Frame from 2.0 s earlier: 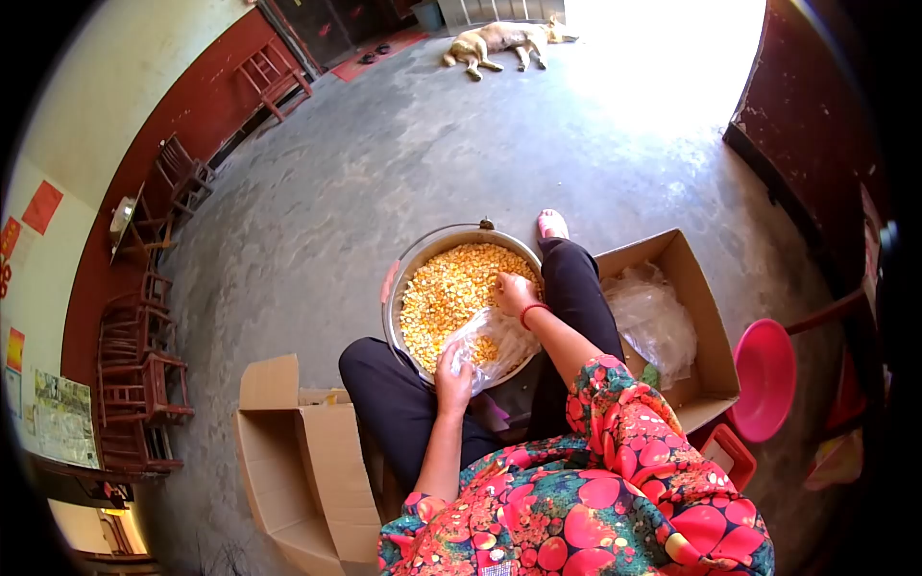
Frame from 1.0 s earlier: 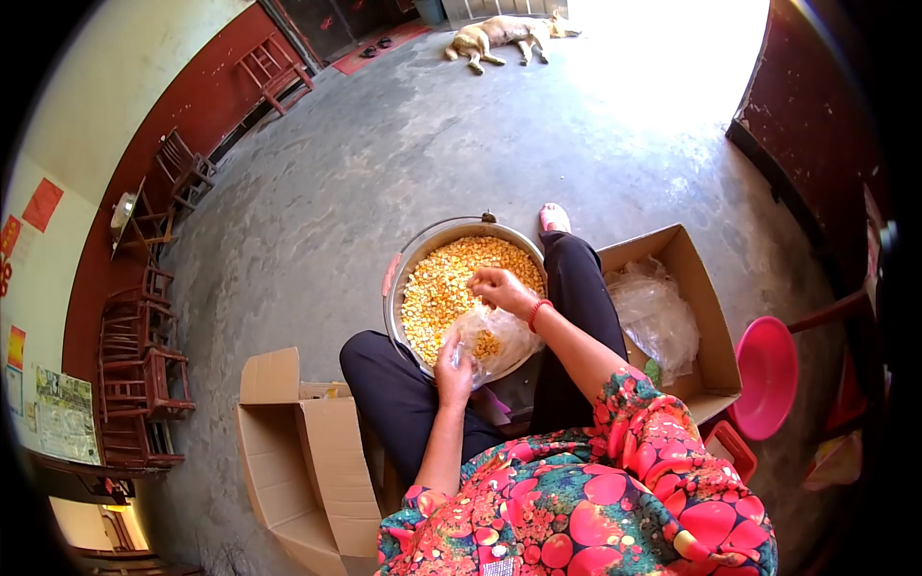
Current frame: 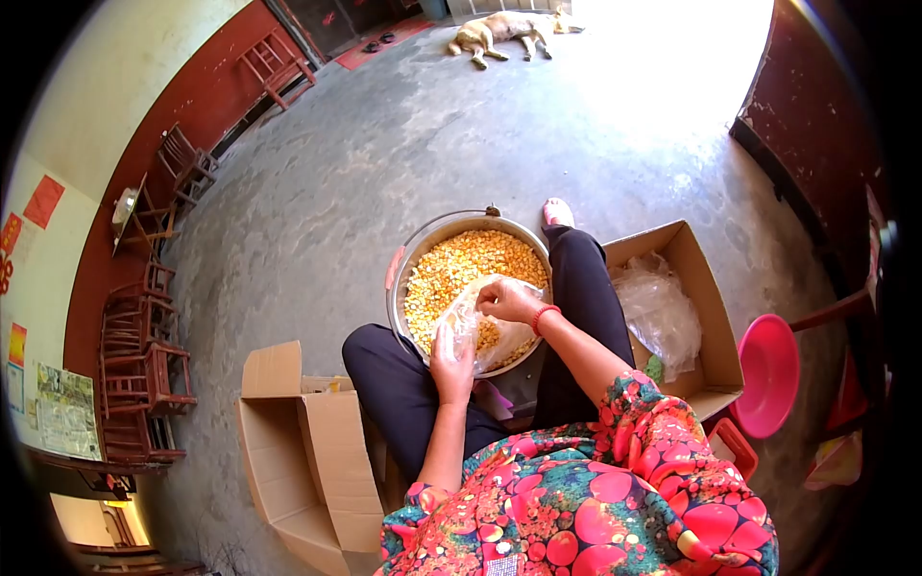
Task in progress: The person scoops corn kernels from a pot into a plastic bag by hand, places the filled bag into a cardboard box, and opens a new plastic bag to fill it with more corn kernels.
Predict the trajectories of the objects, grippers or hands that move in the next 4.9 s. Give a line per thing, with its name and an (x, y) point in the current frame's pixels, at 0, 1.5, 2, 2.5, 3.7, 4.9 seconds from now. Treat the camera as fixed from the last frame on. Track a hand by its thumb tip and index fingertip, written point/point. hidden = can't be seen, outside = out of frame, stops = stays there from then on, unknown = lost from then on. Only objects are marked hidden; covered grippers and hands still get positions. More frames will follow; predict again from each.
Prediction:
clear plastic bag with corn kernels: (486, 325) (497, 337) (499, 338) (492, 335) stops
left hand: (463, 341)/(444, 322) (462, 338)/(464, 330) (463, 338)/(466, 330) (457, 337)/(454, 321) (459, 341)/(455, 329) (464, 342)/(461, 330)
right hand: (483, 307)/(479, 302) (465, 295)/(463, 303) (481, 338)/(479, 341) (511, 276)/(506, 262) (474, 277)/(469, 283) (490, 293)/(492, 288)

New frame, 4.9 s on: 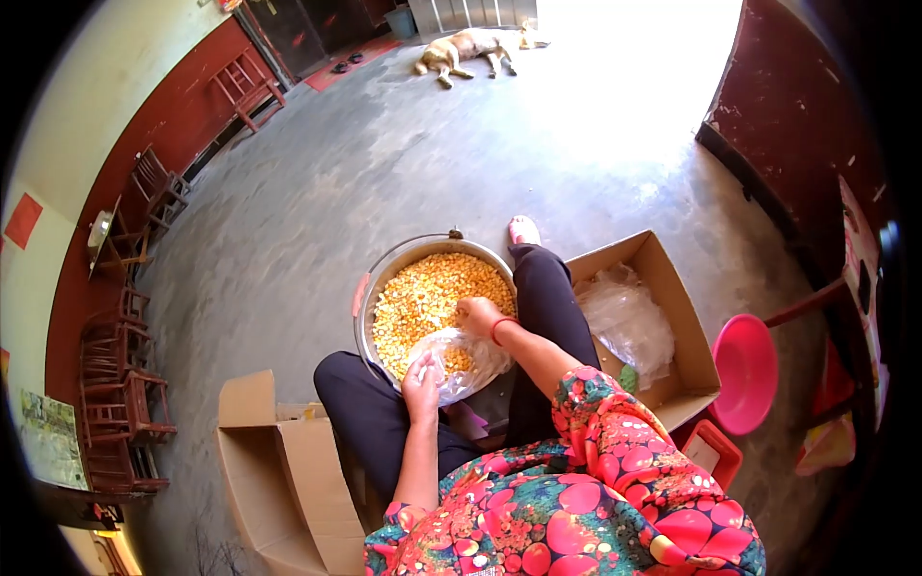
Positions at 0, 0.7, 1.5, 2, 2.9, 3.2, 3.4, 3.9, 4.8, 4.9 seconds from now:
left hand: (432, 366)/(429, 354) (431, 365)/(425, 352) (420, 367)/(414, 353) (422, 366)/(415, 351) (444, 369)/(446, 358) (439, 369)/(439, 356) (438, 371)/(436, 355) (430, 366)/(424, 350) (446, 369)/(450, 359) (445, 370)/(449, 359)
right hand: (457, 316)/(458, 310) (438, 347)/(433, 351) (456, 323)/(461, 323) (471, 320)/(476, 313) (469, 313)/(469, 307) (459, 293)/(457, 297) (441, 315)/(439, 319) (444, 356)/(441, 355) (459, 320)/(462, 308) (458, 309)/(460, 304)

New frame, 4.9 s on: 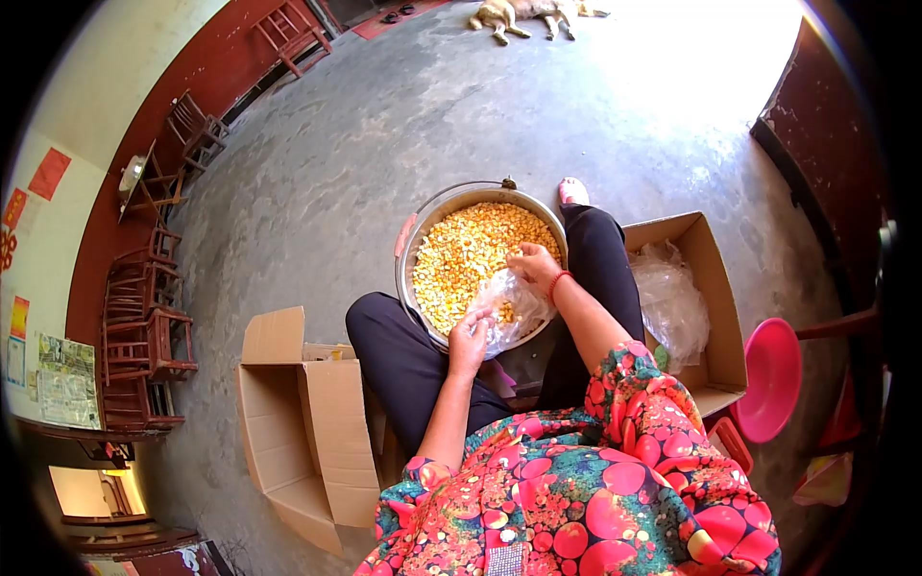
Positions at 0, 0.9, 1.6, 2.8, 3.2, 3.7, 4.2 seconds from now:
left hand: (486, 320)/(491, 310) (468, 314)/(467, 300) (465, 315)/(464, 301) (462, 313)/(458, 298) (473, 319)/(480, 309) (492, 330)/(500, 321) (491, 324)/(495, 317)
right hand: (505, 260)/(506, 255) (525, 227)/(517, 226) (519, 242)/(516, 241) (488, 288)/(482, 288) (524, 235)/(528, 240) (515, 240)/(512, 239) (504, 253)/(504, 255)

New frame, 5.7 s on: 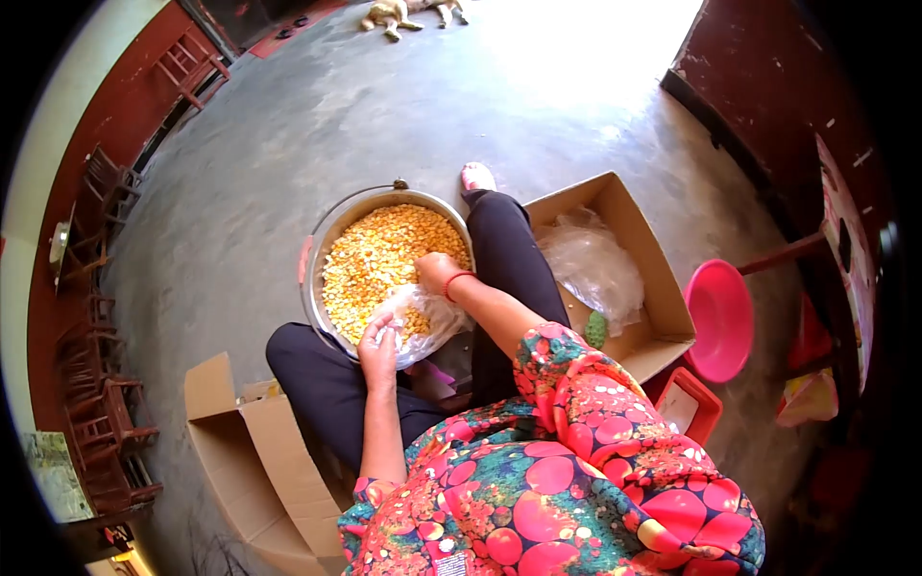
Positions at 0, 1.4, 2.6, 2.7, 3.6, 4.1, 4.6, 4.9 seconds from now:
right hand: (422, 276)/(424, 271) (410, 243)/(409, 245) (400, 324)/(399, 322) (395, 310)/(399, 308) (398, 251)/(399, 258) (401, 252)/(398, 257) (392, 310)/(388, 317) (416, 244)/(413, 237)

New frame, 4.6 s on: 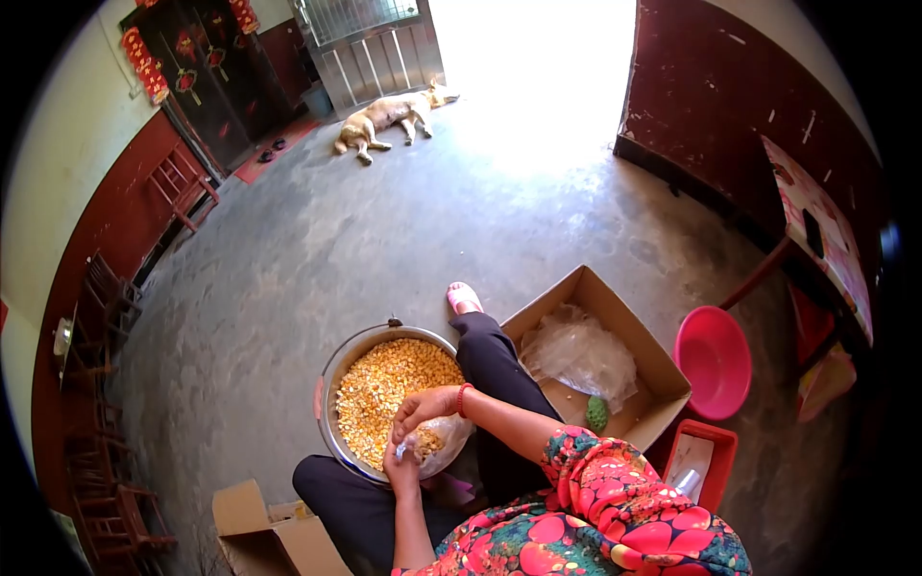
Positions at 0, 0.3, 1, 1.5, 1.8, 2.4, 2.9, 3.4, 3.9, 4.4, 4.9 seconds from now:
right hand: (405, 438)/(402, 444) (416, 374)/(413, 368) (408, 381)/(409, 386) (402, 430)/(400, 435) (396, 408)/(394, 413) (426, 401)/(426, 395) (396, 393)/(396, 399) (400, 425)/(399, 426) (429, 402)/(424, 393) (401, 381)/(403, 390) (406, 446)/(411, 447)

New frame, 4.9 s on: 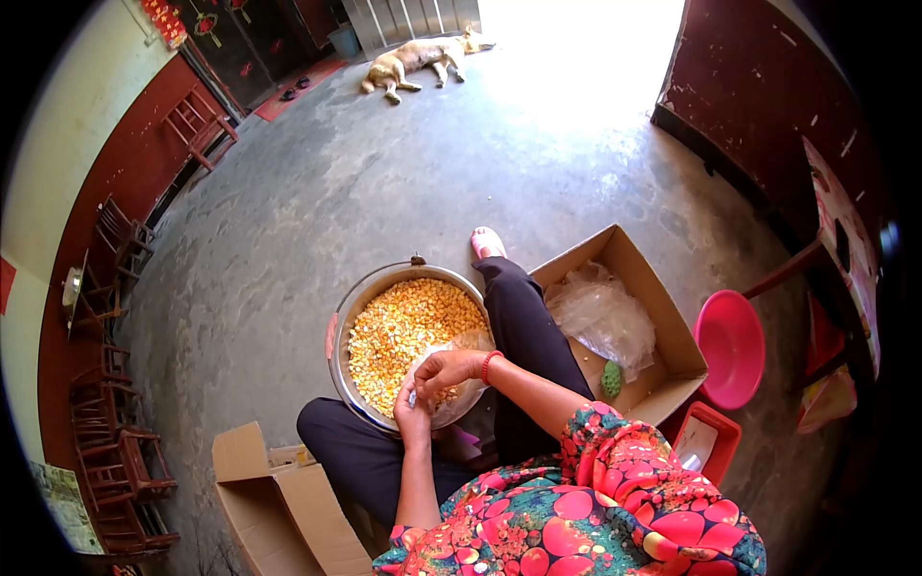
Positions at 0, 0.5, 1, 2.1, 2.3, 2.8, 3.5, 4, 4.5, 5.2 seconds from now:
clear plastic bag with corn kernels: (448, 386) (444, 384) (445, 387) (407, 364) (414, 369) (412, 364) (434, 382) (441, 374) (447, 373) (433, 371)
left hand: (423, 383)/(424, 379) (425, 392)/(421, 377) (426, 391)/(421, 377) (367, 378)/(354, 355) (379, 386)/(360, 361) (374, 389)/(362, 366) (432, 391)/(433, 384) (428, 390)/(429, 381) (423, 386)/(423, 377) (396, 376)/(396, 365)
right hand: (421, 393)/(426, 396) (445, 332)/(444, 323) (443, 349)/(441, 346) (430, 350)/(409, 334) (442, 364)/(418, 342) (434, 376)/(422, 368) (441, 332)/(437, 326) (444, 320)/(446, 314) (428, 300)/(427, 308) (425, 368)/(418, 372)

